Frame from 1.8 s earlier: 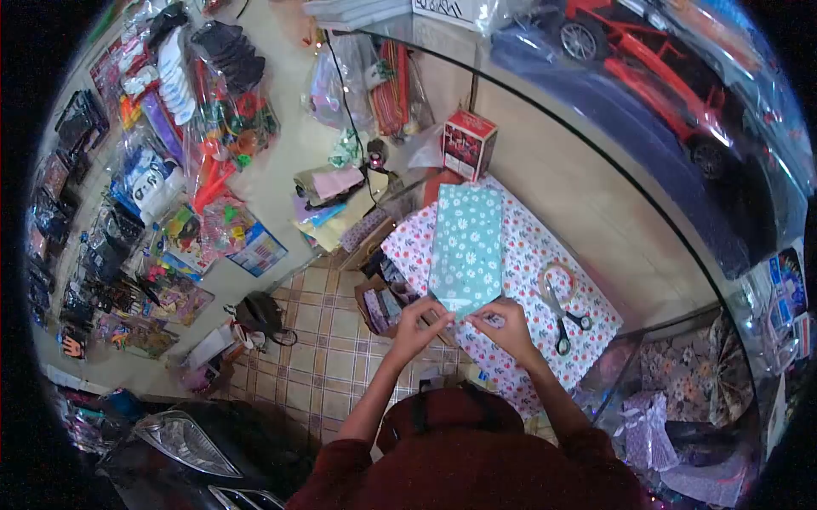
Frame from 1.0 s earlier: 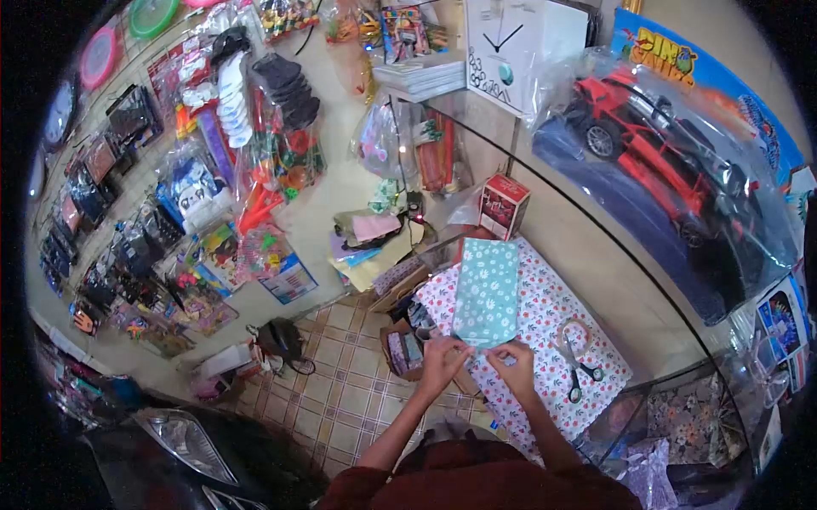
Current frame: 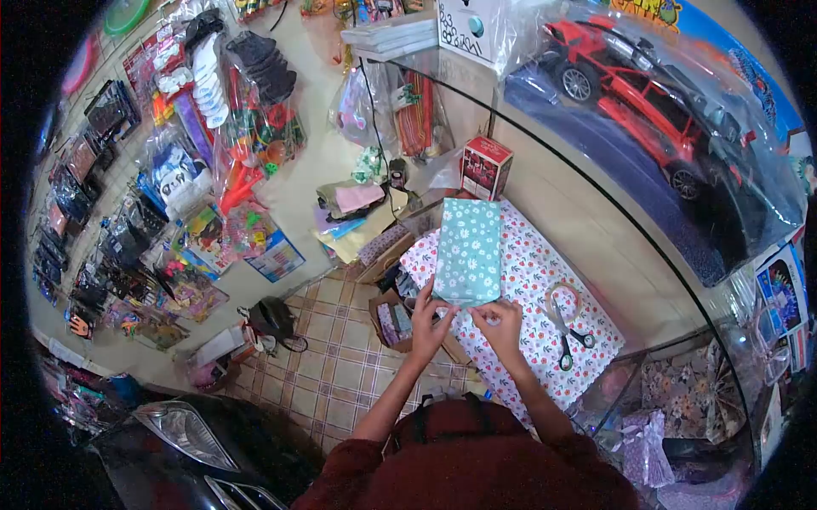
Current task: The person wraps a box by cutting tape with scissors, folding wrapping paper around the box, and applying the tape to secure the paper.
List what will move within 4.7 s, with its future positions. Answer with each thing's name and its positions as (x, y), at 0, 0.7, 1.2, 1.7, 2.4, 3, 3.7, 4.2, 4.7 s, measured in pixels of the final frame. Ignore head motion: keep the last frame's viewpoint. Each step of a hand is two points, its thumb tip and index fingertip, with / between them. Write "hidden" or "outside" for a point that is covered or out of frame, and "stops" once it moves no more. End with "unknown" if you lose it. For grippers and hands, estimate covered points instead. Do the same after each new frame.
box wrapped in teal floral paper: (468, 249) (469, 247) (470, 246) (468, 245) (468, 239) (469, 237) (469, 238) (467, 235) (463, 229)
left hand: (456, 311)/(447, 309) (455, 305)/(447, 303) (456, 302)/(447, 302) (452, 299)/(437, 292) (457, 293)/(438, 248) (456, 290)/(452, 248) (438, 288)/(451, 249) (410, 300)/(420, 285) (332, 275)/(334, 270)
right hand: (471, 312)/(478, 315) (471, 307)/(477, 310) (473, 303)/(482, 312) (480, 296)/(509, 278) (483, 290)/(503, 254) (488, 288)/(493, 254) (499, 287)/(493, 255) (446, 297)/(437, 279) (333, 274)/(331, 265)

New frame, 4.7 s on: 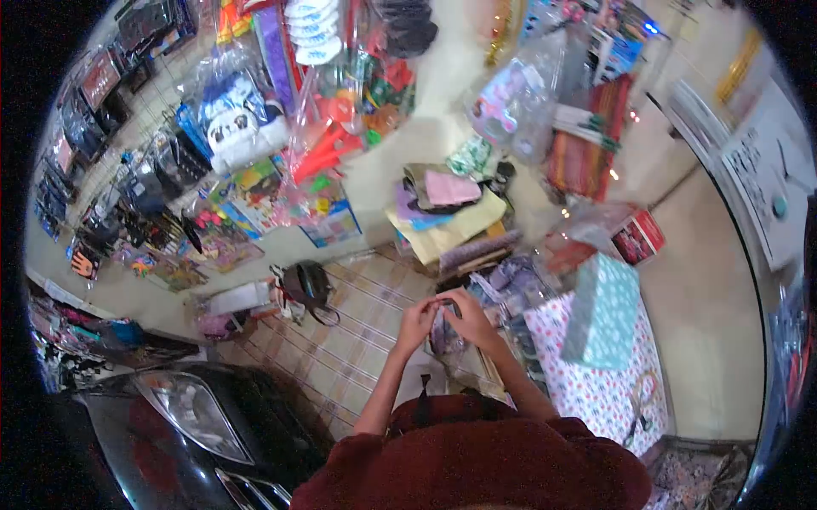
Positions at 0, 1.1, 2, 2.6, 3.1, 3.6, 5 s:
pink sheet: (451, 189) (456, 177) (438, 167) hidden hidden hidden hidden
pale yellow sheet: (454, 231) (454, 231) (454, 231) (454, 231) (454, 231) (454, 226) (402, 207)
left hand: (438, 307)/(438, 299) (396, 261)/(399, 253) (378, 249)/(379, 245) (346, 229)/(347, 227) (366, 245)/(367, 242) (397, 236)/(397, 233) (386, 213)/(378, 210)
right hand: (442, 309)/(441, 297) (443, 195)/(446, 182) (440, 173)/(445, 158) (367, 322)/(371, 329) (416, 263)/(417, 247) (419, 264)/(421, 229) (435, 251)/(427, 229)

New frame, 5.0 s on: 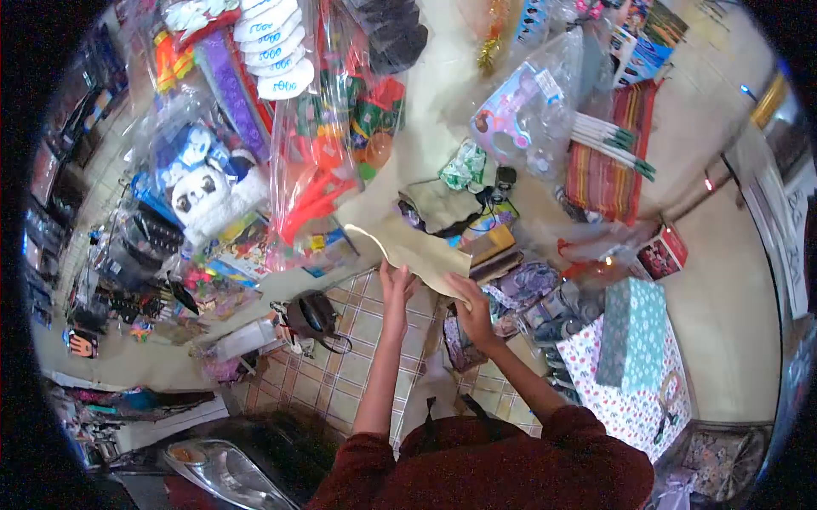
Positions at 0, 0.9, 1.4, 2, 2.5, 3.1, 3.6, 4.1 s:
left hand: (400, 267)/(386, 257) (432, 421)/(430, 408) (489, 385)/(492, 374) (611, 402)/(619, 381) (616, 391)/(628, 381) (616, 386)/(629, 379) (613, 386)/(632, 380) (609, 371)/(603, 351)
right hand: (460, 299)/(449, 278) (522, 448)/(528, 446) (490, 420)/(483, 404) (637, 402)/(643, 393) (632, 395)/(636, 388) (644, 390)/(647, 384) (654, 393)/(657, 385) (654, 391)/(660, 372)

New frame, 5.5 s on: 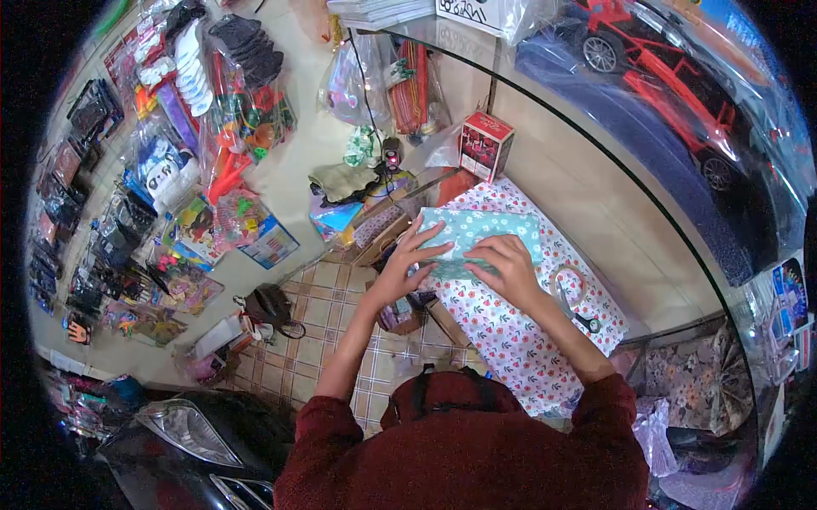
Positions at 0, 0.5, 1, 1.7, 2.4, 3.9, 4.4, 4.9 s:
box wrapped in teal floral paper: (480, 242) (480, 243) (480, 241) (481, 239) (479, 240) (417, 193) (419, 191) (426, 197)
left hand: (436, 270)/(452, 247) (444, 262)/(450, 251) (435, 261)/(449, 248) (434, 261)/(441, 252) (423, 262)/(440, 250) (406, 218)/(416, 202) (410, 220)/(422, 203) (415, 221)/(425, 203)
right hand: (470, 270)/(472, 256) (464, 265)/(467, 258) (466, 263)/(468, 259) (449, 260)/(453, 250) (493, 261)/(495, 254) (413, 219)/(425, 214) (422, 223)/(431, 223) (439, 237)/(448, 239)

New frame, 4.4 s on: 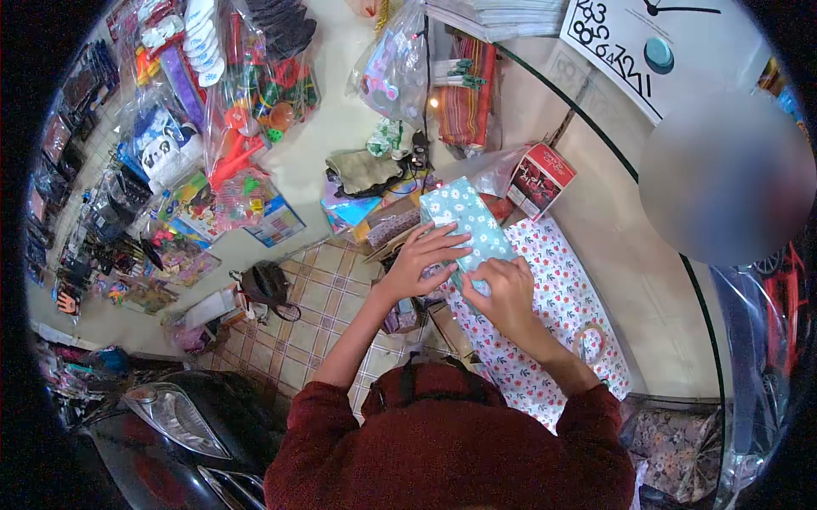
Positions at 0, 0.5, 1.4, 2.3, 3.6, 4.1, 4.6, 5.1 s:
box wrapped in teal floral paper: (468, 237) (476, 246) (491, 271) (496, 290) (508, 289) stops
left hand: (452, 267)/(470, 251) (457, 269)/(473, 252) (473, 289)/(488, 272) (453, 299)/(420, 255) (461, 311)/(476, 299) (461, 308)/(476, 297) (472, 318)/(481, 309) (476, 311)/(481, 307)
right hand: (467, 278)/(477, 280) (483, 297)/(494, 301) (519, 327)/(531, 330) (526, 323)/(532, 290) (518, 324)/(521, 319) (553, 331)/(557, 326) (532, 334)/(535, 327) (506, 319)/(502, 310)

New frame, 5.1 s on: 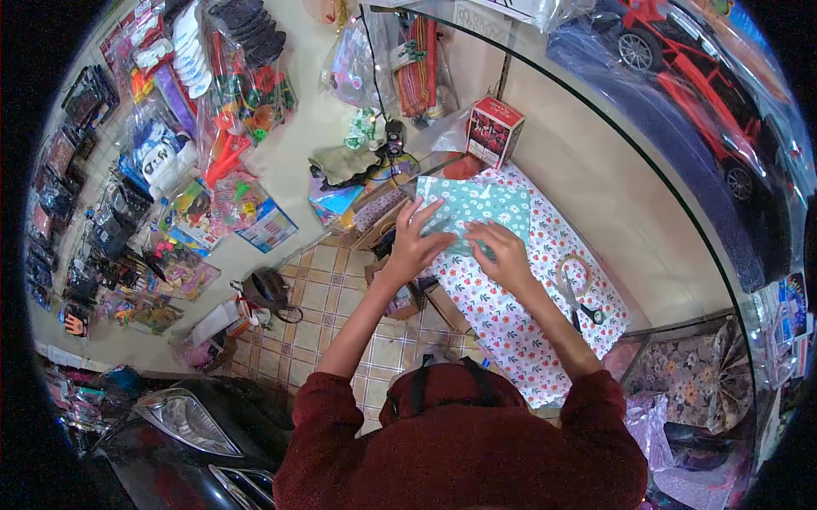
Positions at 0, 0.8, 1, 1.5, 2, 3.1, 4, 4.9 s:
left hand: (447, 245)/(450, 237) (412, 237)/(413, 229) (410, 237)/(408, 230) (401, 202)/(399, 191) (440, 227)/(416, 187) (429, 241)/(434, 232) (426, 237)/(431, 232) (470, 249)/(481, 234)
right hand: (474, 244)/(469, 236) (476, 243)/(470, 235) (475, 244)/(469, 235) (486, 243)/(495, 167) (490, 256)/(489, 185) (447, 241)/(450, 235) (484, 244)/(484, 237) (487, 242)/(489, 236)

